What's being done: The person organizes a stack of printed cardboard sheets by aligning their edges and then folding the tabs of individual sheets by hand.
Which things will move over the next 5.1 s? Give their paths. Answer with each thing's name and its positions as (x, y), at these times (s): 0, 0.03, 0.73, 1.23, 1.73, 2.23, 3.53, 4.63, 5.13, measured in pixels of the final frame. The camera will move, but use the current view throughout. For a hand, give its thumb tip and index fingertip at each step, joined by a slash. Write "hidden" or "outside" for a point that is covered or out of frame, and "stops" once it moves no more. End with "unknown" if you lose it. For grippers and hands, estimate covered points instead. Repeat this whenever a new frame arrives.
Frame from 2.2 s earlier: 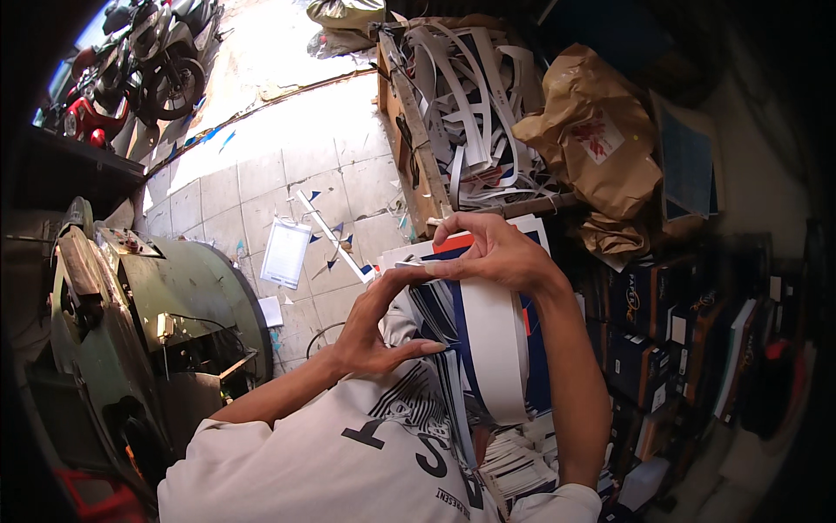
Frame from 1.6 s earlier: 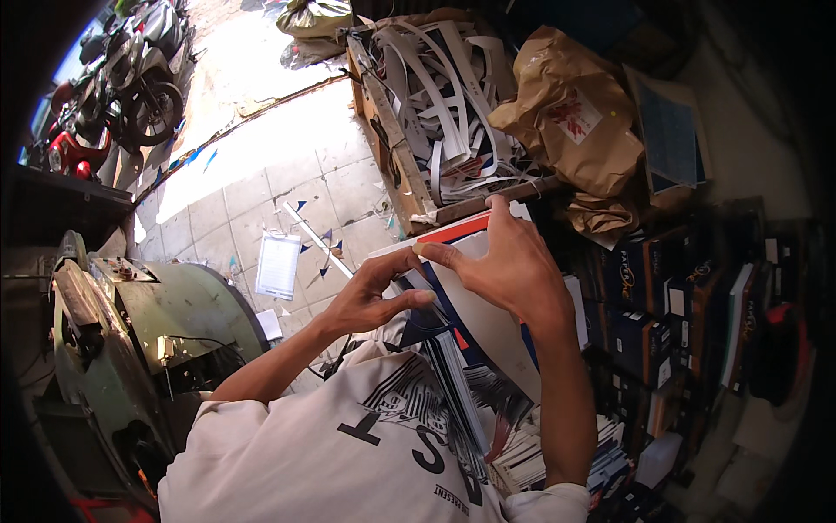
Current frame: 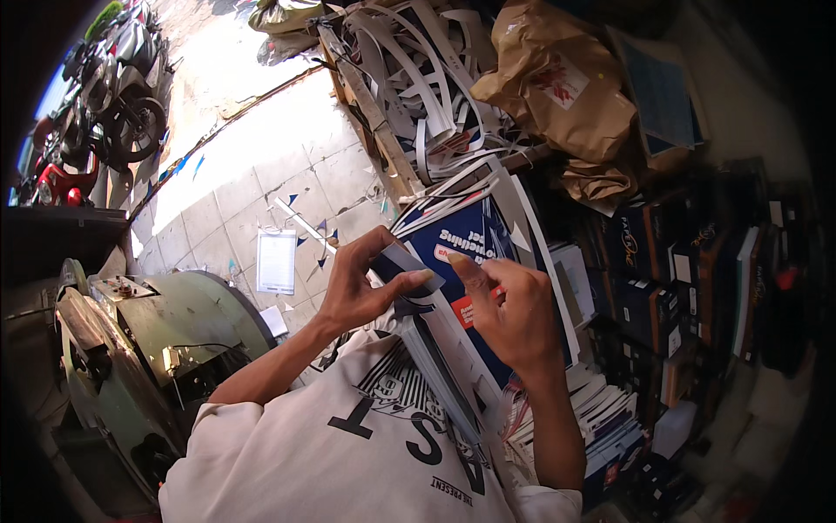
stack of navy printed die-cut cardboard sheets: (444, 356) (444, 369) (450, 376) (482, 352) (477, 381) (480, 399) (668, 375) (547, 343) (526, 336)
bundle of white and navy cardboard edge trim: (536, 261) (536, 261) (536, 261) (536, 261) (536, 261) (536, 261) hidden (561, 331) (563, 232)
left hand: (430, 277)/(411, 263) (432, 275)/(411, 261) (446, 260)/(421, 251) (438, 252)/(414, 243) (388, 330)/(414, 272) (418, 345)/(452, 350) (720, 306)/(756, 234) (484, 333)/(515, 307) (512, 298)/(550, 278)
right hand: (453, 286)/(468, 285) (436, 311)/(448, 312) (415, 301)/(430, 296) (410, 285)/(414, 274) (517, 307)/(538, 282) (485, 503)/(521, 471) (620, 400)/(628, 369) (539, 327)/(559, 325) (489, 435)/(608, 346)

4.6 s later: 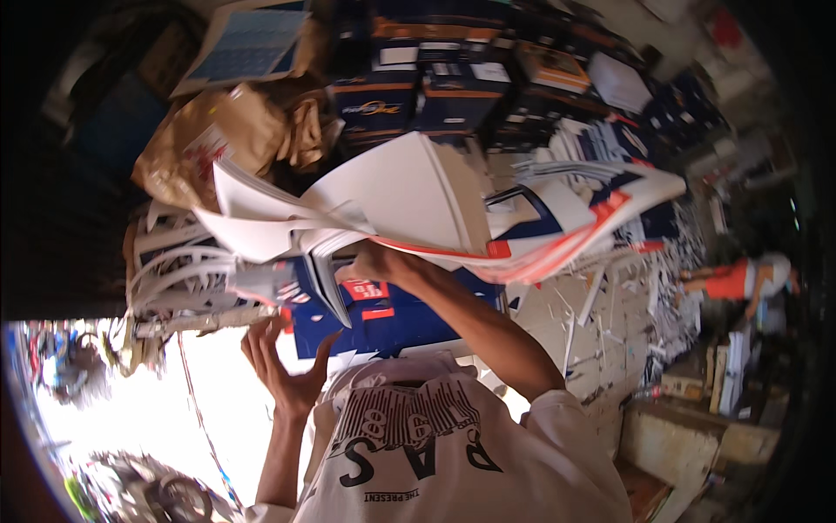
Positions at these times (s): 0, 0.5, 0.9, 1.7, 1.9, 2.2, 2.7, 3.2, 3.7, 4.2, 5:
stack of navy printed die-cut cardboard sheets: (379, 261) (346, 294) (370, 330) (362, 326) (381, 329) (391, 333) (373, 322) (378, 321) (371, 341) (394, 338) (438, 326)
bundle of white and navy cardboard edge trim: (431, 209) (318, 194) (322, 235) (392, 193) (384, 206) (377, 231) (413, 206) (416, 206) (439, 183) (434, 264) (433, 264)
left hand: (328, 335)/(286, 317) (309, 298)/(292, 262) (330, 339)/(309, 307) (324, 359)/(313, 340) (370, 352)/(355, 295) (369, 331)/(374, 314) (369, 342)/(371, 324) (367, 341)/(372, 323) (371, 372)/(375, 356) (369, 367)/(374, 337) (419, 341)/(403, 260)
right hand: (352, 271)/(365, 244) (411, 374)/(339, 228) (358, 316)/(389, 272) (349, 275)/(362, 283) (336, 286)/(359, 293) (359, 311)/(375, 308) (363, 262)/(391, 296) (362, 259)/(382, 281) (385, 213)/(423, 239) (500, 270)/(507, 234) (505, 314)/(520, 313)

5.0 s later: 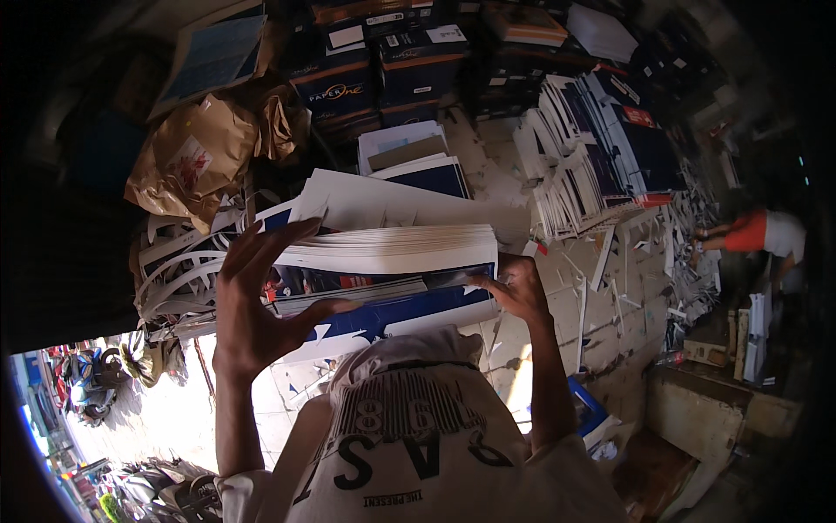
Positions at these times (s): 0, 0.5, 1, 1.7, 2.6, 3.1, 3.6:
stack of navy printed die-cut cardboard sheets: (379, 298) (338, 296) (341, 278) (339, 293) (335, 310) (345, 348) (339, 340)
bundle of white and navy cardboard edge trim: (392, 235) (386, 232) (395, 221) (401, 241) (393, 269) (394, 299) (393, 283)
left hand: (343, 314)/(314, 233) (480, 270)/(455, 237) (485, 261)/(459, 229) (468, 286)/(467, 249) (470, 316)/(465, 302) (469, 340)/(450, 336) (468, 322)/(453, 318)
right hand: (467, 279)/(487, 277) (493, 261)/(480, 234) (509, 262)/(510, 262) (481, 278)/(471, 283) (498, 304)/(493, 312) (480, 327)/(479, 339) (489, 345)/(485, 334)

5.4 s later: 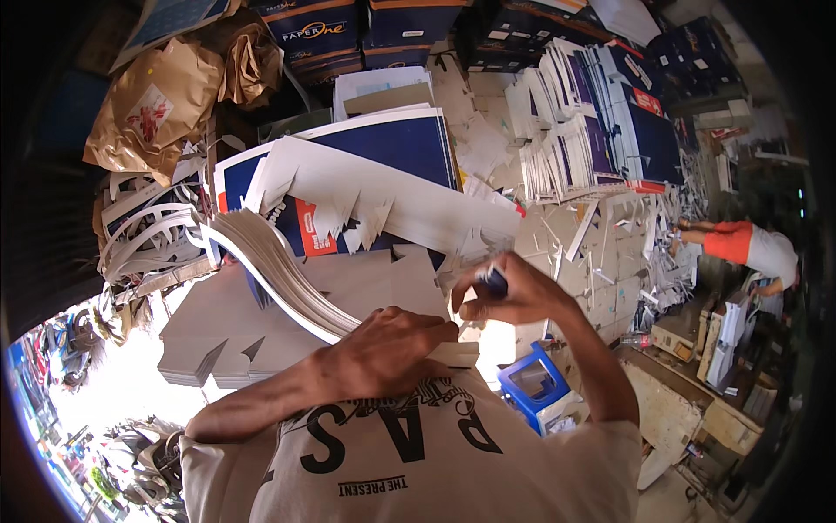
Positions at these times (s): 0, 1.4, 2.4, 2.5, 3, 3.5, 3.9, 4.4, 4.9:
stack of navy printed die-cut cardboard sheets: (300, 324) (296, 329) (298, 328) (296, 332) (281, 316) (274, 302) (275, 290) (275, 268) (306, 277)
bundle of white and navy cardboard edge trim: (346, 261) (343, 266) (338, 271) (332, 269) (325, 235) (319, 222) (326, 218) (342, 202) (362, 199)
left hand: (451, 371)/(450, 336) (433, 336)/(421, 313) (439, 324)/(423, 316) (436, 309)/(418, 308) (432, 235)/(416, 234) (415, 179)/(406, 200) (410, 205)/(397, 203) (409, 181)/(401, 188) (442, 211)/(417, 215)
right hand: (473, 264)/(473, 282) (461, 308)/(458, 307) (457, 316)/(453, 300) (460, 321)/(458, 285) (402, 279)/(426, 256) (415, 220)/(443, 210) (423, 222)/(450, 212) (418, 259)/(430, 246) (414, 323)/(411, 303)

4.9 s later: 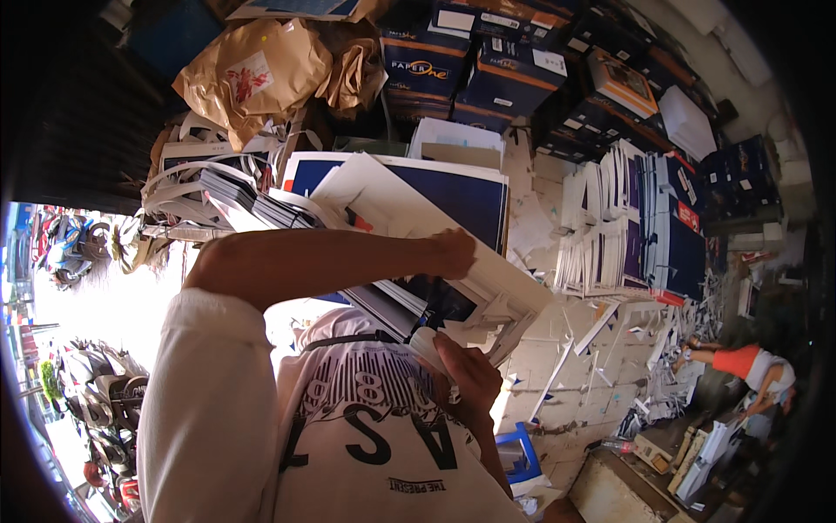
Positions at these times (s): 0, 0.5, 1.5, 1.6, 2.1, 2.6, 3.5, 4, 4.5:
stack of navy printed die-cut cardboard sheets: (359, 281) (356, 256) (337, 296) (332, 298) (326, 305) (321, 308) (314, 319) (308, 313) (311, 311)
bundle of white and navy cardboard edge trim: (418, 235) (400, 250) (400, 250) (400, 250) (390, 264) (393, 264) (381, 262) (380, 261) (383, 254)
left hand: (487, 268)/(462, 265) (408, 299)/(407, 260) (423, 370)/(401, 317) (421, 374)/(401, 321) (380, 343)/(379, 337) (379, 358)/(380, 347) (375, 367)/(384, 355) (361, 362)/(375, 354) (368, 353)/(381, 339)
right hand: (438, 354)/(444, 334) (443, 348)/(459, 322) (442, 326)/(441, 308) (451, 331)/(451, 309) (433, 349)/(445, 328) (433, 341)/(449, 312) (446, 367)/(435, 359) (430, 374)/(428, 370) (427, 363)/(431, 363)

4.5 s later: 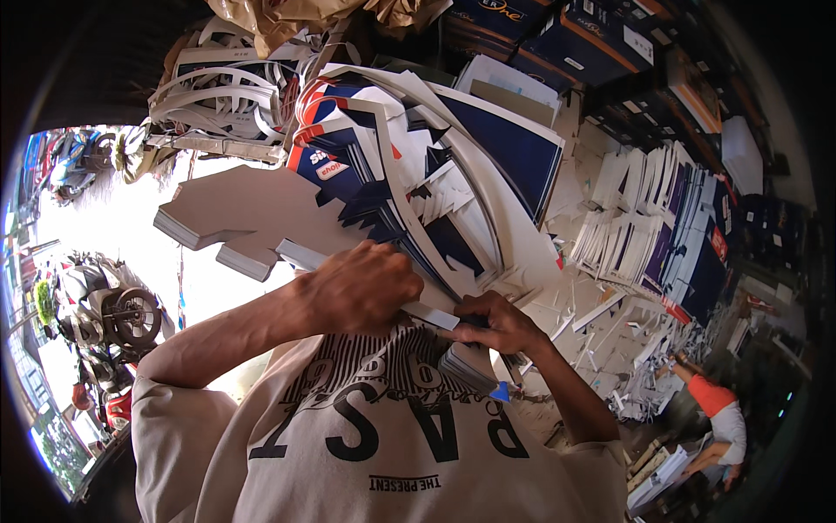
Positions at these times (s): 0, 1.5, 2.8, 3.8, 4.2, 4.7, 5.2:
stack of navy printed die-cut cardboard sheets: (327, 255) (369, 208) (695, 434) (705, 253) (713, 257) stops
left hand: (387, 316)/(403, 300) (256, 230)/(246, 179) (513, 239)/(507, 160) (487, 242)/(491, 162) (506, 238)/(504, 159) (412, 205)/(373, 213) (445, 239)/(449, 230)
right hand: (450, 337)/(452, 334) (431, 283)/(478, 206) (694, 453)/(693, 452) (688, 310)/(685, 310) (688, 318)/(677, 324) (523, 255)/(517, 249) (464, 316)/(459, 309)

